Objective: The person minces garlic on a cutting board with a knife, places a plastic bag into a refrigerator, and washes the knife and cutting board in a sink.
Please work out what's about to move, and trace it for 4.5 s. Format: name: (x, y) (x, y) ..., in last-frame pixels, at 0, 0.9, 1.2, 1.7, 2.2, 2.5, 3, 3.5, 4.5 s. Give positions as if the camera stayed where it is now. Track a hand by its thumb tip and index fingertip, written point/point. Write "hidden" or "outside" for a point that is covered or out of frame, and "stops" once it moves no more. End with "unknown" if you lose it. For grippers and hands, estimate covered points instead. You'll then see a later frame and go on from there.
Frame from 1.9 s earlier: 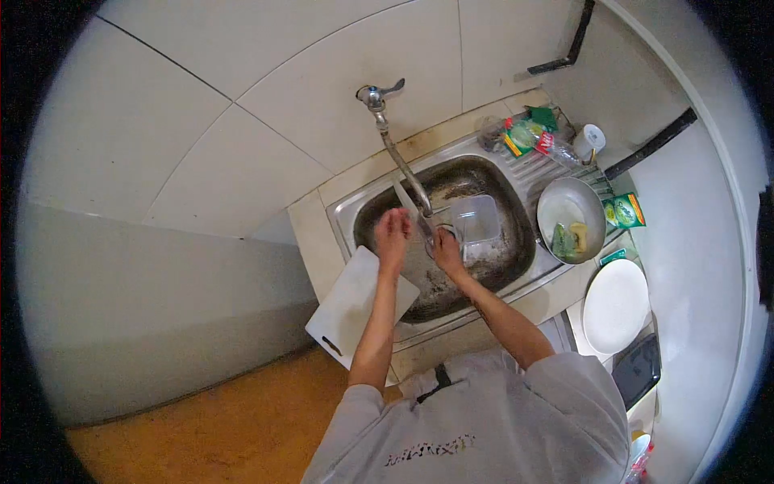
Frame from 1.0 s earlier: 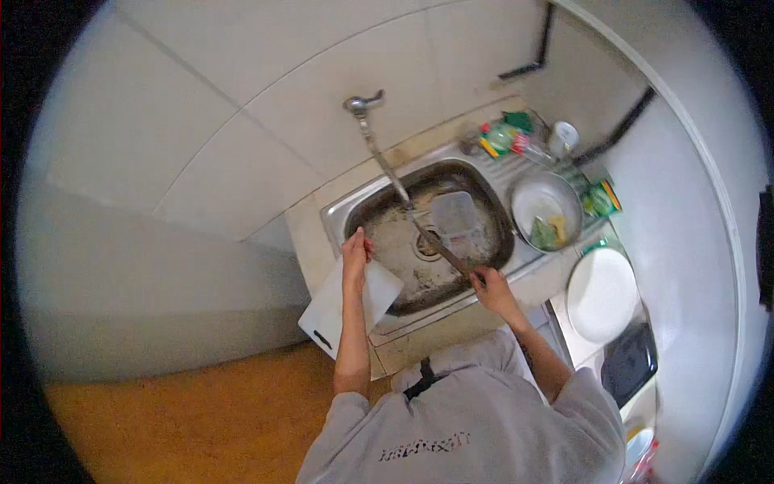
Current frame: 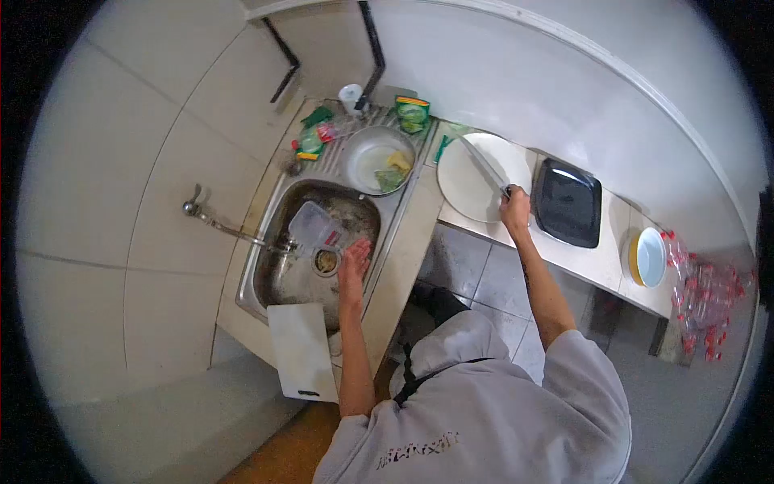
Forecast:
white plastic cutting board: (302, 352) (302, 352) (302, 352) (302, 352) (300, 351) (305, 349) (284, 308) (265, 321) (265, 343)
clear plastic container: (312, 225) (312, 225) (312, 225) (312, 225) (312, 225) (312, 225) (312, 225) (312, 225) (274, 242)
left hand: (345, 250)/(362, 241) (273, 280)/(301, 247) (262, 302)/(283, 273) (267, 338)/(264, 335) (297, 382)/(283, 397) (302, 386)/(296, 397) (266, 347)/(260, 351) (249, 367)/(246, 372) (256, 391)/(255, 396)
right hand: (505, 197)/(508, 192) (396, 203)/(389, 207) (327, 225)/(306, 256) (313, 240)/(297, 273) (327, 305)/(322, 298) (328, 304)/(326, 301) (329, 262)/(326, 262) (330, 219)/(340, 228) (302, 237)/(308, 244)

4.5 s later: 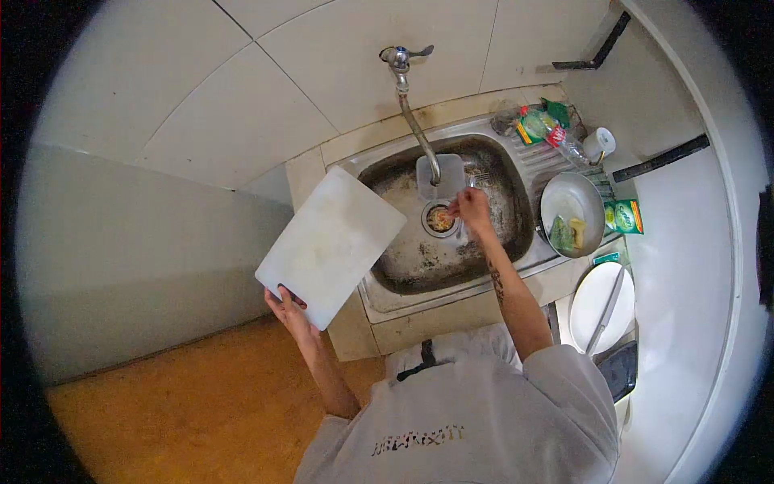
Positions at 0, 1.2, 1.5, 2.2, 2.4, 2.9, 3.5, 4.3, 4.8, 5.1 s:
white plastic cutting board: (330, 247) (412, 217) (432, 214) (485, 203) (489, 206) (443, 206) (413, 210) (408, 200) (473, 194) (503, 194)
clear plastic container: (440, 177) (491, 190) stops
left hand: (279, 286)/(269, 281) (353, 242)/(348, 236) (373, 235)/(372, 227) (433, 182)/(421, 172) (456, 185)/(441, 162) (414, 192)/(404, 171) (375, 205)/(367, 199) (369, 200)/(364, 198) (434, 175)/(431, 176) (446, 176)/(443, 176)
right hand: (457, 192)/(455, 203) (487, 230)/(478, 236) (495, 221)/(483, 220) (529, 241)/(532, 227) (525, 243)/(528, 231) (496, 226)/(491, 221) (466, 206)/(464, 204) (438, 206)/(432, 199) (485, 215)/(484, 210) (519, 222)/(516, 216)

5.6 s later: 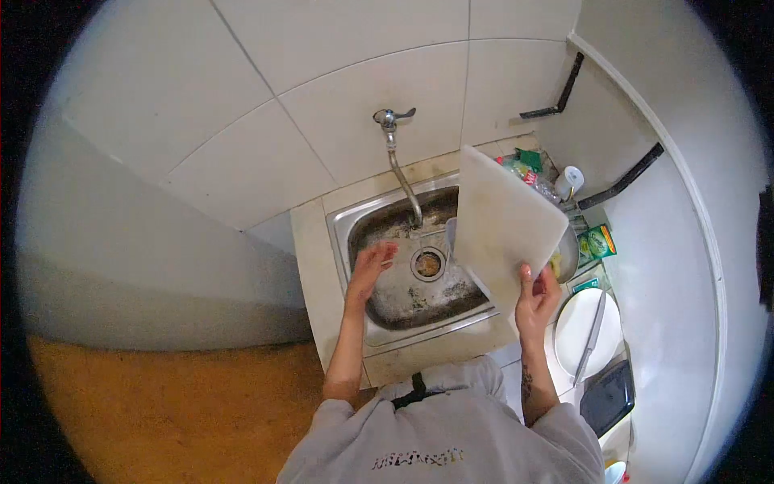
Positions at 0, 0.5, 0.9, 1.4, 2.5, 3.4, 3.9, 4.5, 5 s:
white plastic cutting board: (504, 232) (402, 298) (398, 285) (398, 273) (458, 263) (458, 271) (461, 273) (403, 256) (365, 248)
left hand: (383, 243)/(395, 247) (314, 275)/(363, 275) (329, 273)/(351, 269) (321, 268)/(345, 264) (412, 244)/(415, 250) (412, 233)/(405, 251) (418, 235)/(414, 239) (349, 232)/(348, 224) (310, 234)/(304, 227)
right hand: (526, 264)/(524, 263) (445, 318)/(428, 300) (423, 319)/(406, 308) (470, 261)/(467, 264) (498, 247)/(500, 267) (502, 256)/(502, 277) (509, 263)/(506, 273) (457, 248)/(448, 253) (422, 225)/(412, 237)

